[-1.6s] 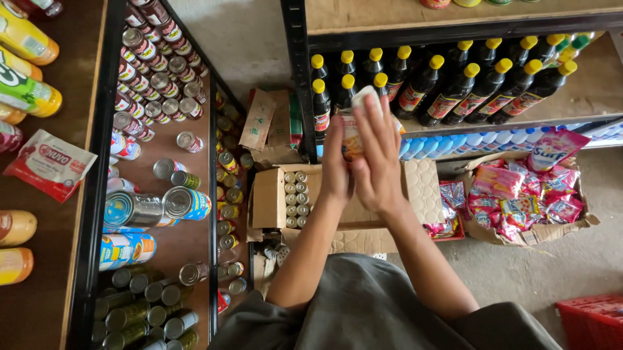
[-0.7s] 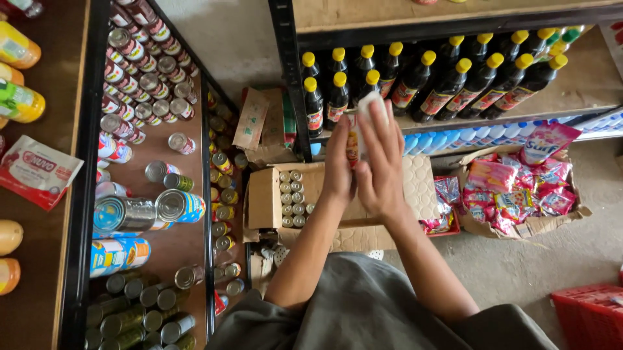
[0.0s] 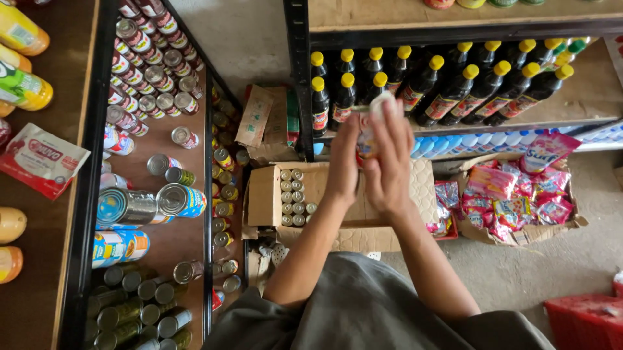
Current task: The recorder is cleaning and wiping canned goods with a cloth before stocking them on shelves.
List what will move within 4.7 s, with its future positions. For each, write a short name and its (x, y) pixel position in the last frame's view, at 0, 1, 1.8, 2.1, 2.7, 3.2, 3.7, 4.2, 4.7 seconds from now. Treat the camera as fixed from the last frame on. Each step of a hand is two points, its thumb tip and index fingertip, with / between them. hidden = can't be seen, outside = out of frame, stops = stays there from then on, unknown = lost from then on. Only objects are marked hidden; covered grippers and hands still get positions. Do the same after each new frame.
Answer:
white and orange Century tuna can: (365, 137) (372, 139) (380, 145) (367, 137) (373, 140) (364, 138) (368, 142) (372, 136) (375, 147)
small white wiping cloth: (381, 101) (390, 112) (390, 123) (369, 148) (368, 141) (383, 137) (381, 125) (382, 122) (384, 128)
left hand: (362, 116)/(374, 109) (361, 121)/(382, 113) (398, 154)/(390, 121) (393, 151)/(379, 118) (390, 146)/(389, 122) (376, 140)/(372, 118) (388, 143)/(379, 121) (393, 142)/(382, 113) (398, 154)/(389, 124)
right hand: (369, 169)/(368, 119) (377, 177)/(383, 128) (404, 133)/(394, 127) (383, 159)/(375, 154) (384, 150)/(375, 152) (388, 148)/(386, 143) (386, 139)/(380, 134) (386, 134)/(381, 131) (386, 136)/(385, 130)

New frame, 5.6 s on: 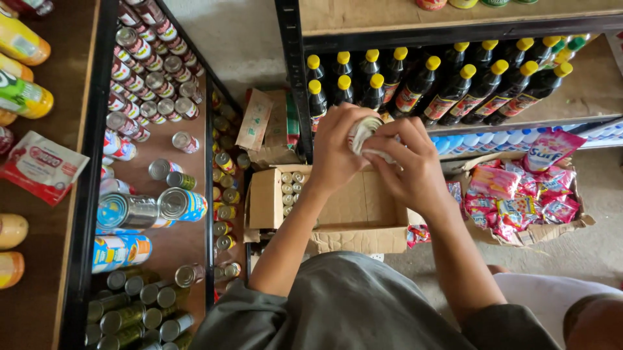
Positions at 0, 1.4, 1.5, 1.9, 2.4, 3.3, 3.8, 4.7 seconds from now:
white and orange Century tuna can: (365, 136) outside outside (387, 15) stops
small white wiping cloth: (364, 142) (400, 18) (399, 24) (396, 46) (298, 163) (325, 202) (323, 178) (344, 175)
white and orange Century tuna can: hidden hidden hidden hidden (288, 193) (297, 205) (311, 185) (341, 156)
left hand: (382, 142)/(378, 118) outside outside (383, 41)/(379, 24) (292, 161)/(291, 156) (307, 212)/(302, 201) (315, 186)/(306, 172) (330, 144)/(338, 133)
right hand: (366, 151)/(365, 147) (405, 27)/(408, 20) (401, 32)/(404, 26) (402, 51)/(401, 46) (294, 174)/(289, 153) (320, 205)/(322, 199) (326, 182)/(322, 175) (338, 228)/(344, 179)

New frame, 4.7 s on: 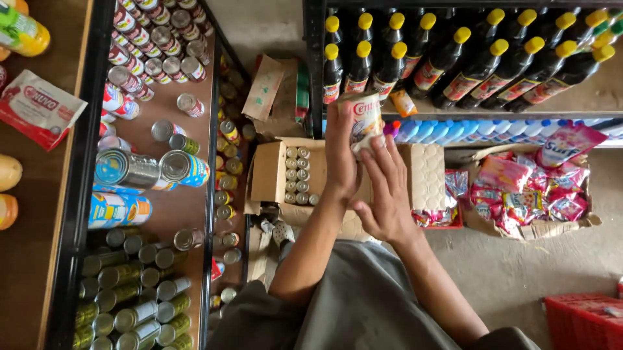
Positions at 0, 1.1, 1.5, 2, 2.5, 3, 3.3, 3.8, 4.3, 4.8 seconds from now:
small white wiping cloth: (364, 146) (379, 90) (367, 100) (417, 131) (415, 128) (340, 130) (300, 130) (323, 114) (334, 78) (321, 82)
white and orange Century tuna can: (364, 121) (370, 128) (360, 135) (425, 115) (423, 112) (341, 105) (302, 113) (322, 115) (315, 120) (304, 123)
left hand: (351, 107)/(360, 97) (372, 100)/(391, 94) (367, 103)/(389, 102) (407, 102)/(417, 100) (407, 96)/(416, 98) (342, 92)/(355, 86) (308, 102)/(321, 86) (317, 94)/(341, 95) (324, 94)/(339, 92) (307, 93)/(330, 95)
right hand: (351, 207)/(363, 151) (364, 161)/(375, 105) (358, 165)/(365, 114) (411, 191)/(410, 141) (402, 185)/(407, 140) (324, 177)/(336, 135) (287, 183)/(296, 139) (306, 172)/(319, 127) (324, 149)/(334, 92) (306, 158)/(317, 100)

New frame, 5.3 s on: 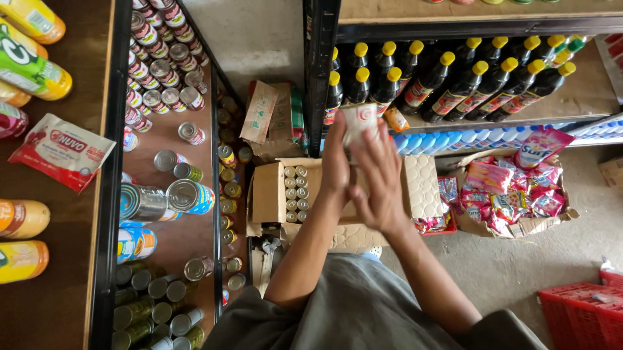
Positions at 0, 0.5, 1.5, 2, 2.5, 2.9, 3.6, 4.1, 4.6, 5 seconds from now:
small white wiping cloth: (356, 136) (356, 147) (346, 165) (337, 168) (334, 174) (338, 182) (335, 134) (345, 131) (340, 131) (331, 138)
white and orange Century tuna can: (360, 126) (356, 130) (344, 144) (334, 149) (338, 152) (344, 160) (333, 166) (340, 164) (337, 165) (333, 164)
left hand: (350, 109)/(371, 115) (348, 119)/(358, 119) (332, 134)/(349, 134) (325, 142)/(337, 136) (324, 148)/(338, 146) (323, 152)/(343, 153) (320, 144)/(343, 139) (334, 140)/(352, 137) (325, 134)/(355, 133) (318, 137)/(346, 129)
right hand: (353, 192)/(352, 144) (350, 200)/(350, 155) (342, 221)/(343, 172) (333, 223)/(336, 173) (335, 230)/(329, 181) (337, 237)/(336, 189) (336, 195)/(333, 137) (341, 193)/(340, 138) (338, 194)/(334, 140) (335, 193)/(329, 147)

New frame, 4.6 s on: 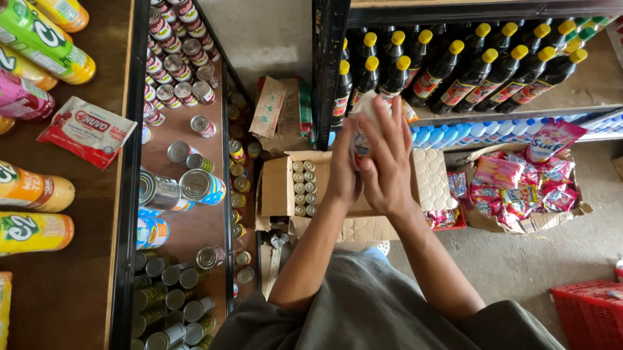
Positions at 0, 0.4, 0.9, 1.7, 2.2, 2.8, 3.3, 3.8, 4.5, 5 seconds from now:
small white wiping cloth: (366, 104) (357, 113) (373, 102) (356, 92) (355, 93) (355, 87) (357, 94) (355, 92) (342, 133) (335, 129)
white and orange Century tuna can: (360, 142) (355, 143) (363, 146) (349, 111) (347, 119) (346, 121) (350, 123) (350, 125) (339, 116) (334, 115)
left hand: (350, 110)/(378, 110) (341, 115)/(368, 109) (355, 125)/(371, 112) (336, 91)/(345, 99) (340, 92)/(352, 98) (343, 101)/(358, 106) (341, 100)/(357, 104) (341, 106)/(359, 111) (325, 102)/(347, 103) (322, 106)/(346, 104)
right hand: (364, 166)/(359, 115) (361, 166)/(353, 123) (372, 160)/(366, 114) (354, 149)/(355, 101) (347, 153)/(351, 104) (351, 139)/(351, 93) (352, 145)/(353, 97) (350, 145)/(351, 99) (334, 185)/(339, 137) (334, 179)/(332, 136)

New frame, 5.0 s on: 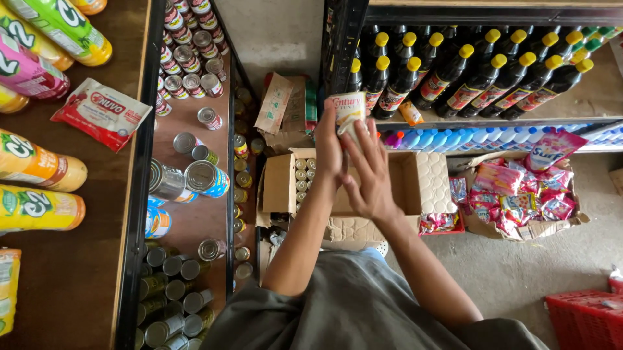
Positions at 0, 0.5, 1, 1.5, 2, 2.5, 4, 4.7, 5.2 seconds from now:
small white wiping cloth: (349, 128) (351, 135) (355, 134) (358, 129) (357, 127) (352, 130) (376, 141) (397, 151) (373, 132)
white and orange Century tuna can: (348, 115) (350, 122) (353, 122) (356, 122) (354, 121) (351, 123) (360, 138) (368, 135) (370, 142)
left hand: (336, 105)/(360, 105) (339, 111)/(349, 118) (345, 110)/(359, 115) (346, 112)/(356, 113) (349, 108)/(359, 109) (341, 110)/(354, 120) (373, 150)/(364, 120) (377, 147)/(372, 117) (383, 149)/(377, 128)
right hand: (345, 178)/(345, 135) (352, 180)/(347, 140) (354, 178)/(350, 140) (361, 180)/(356, 137) (356, 173)/(352, 136) (350, 176)/(349, 136) (373, 152)/(371, 153) (383, 148)/(379, 142) (372, 132)/(368, 128)

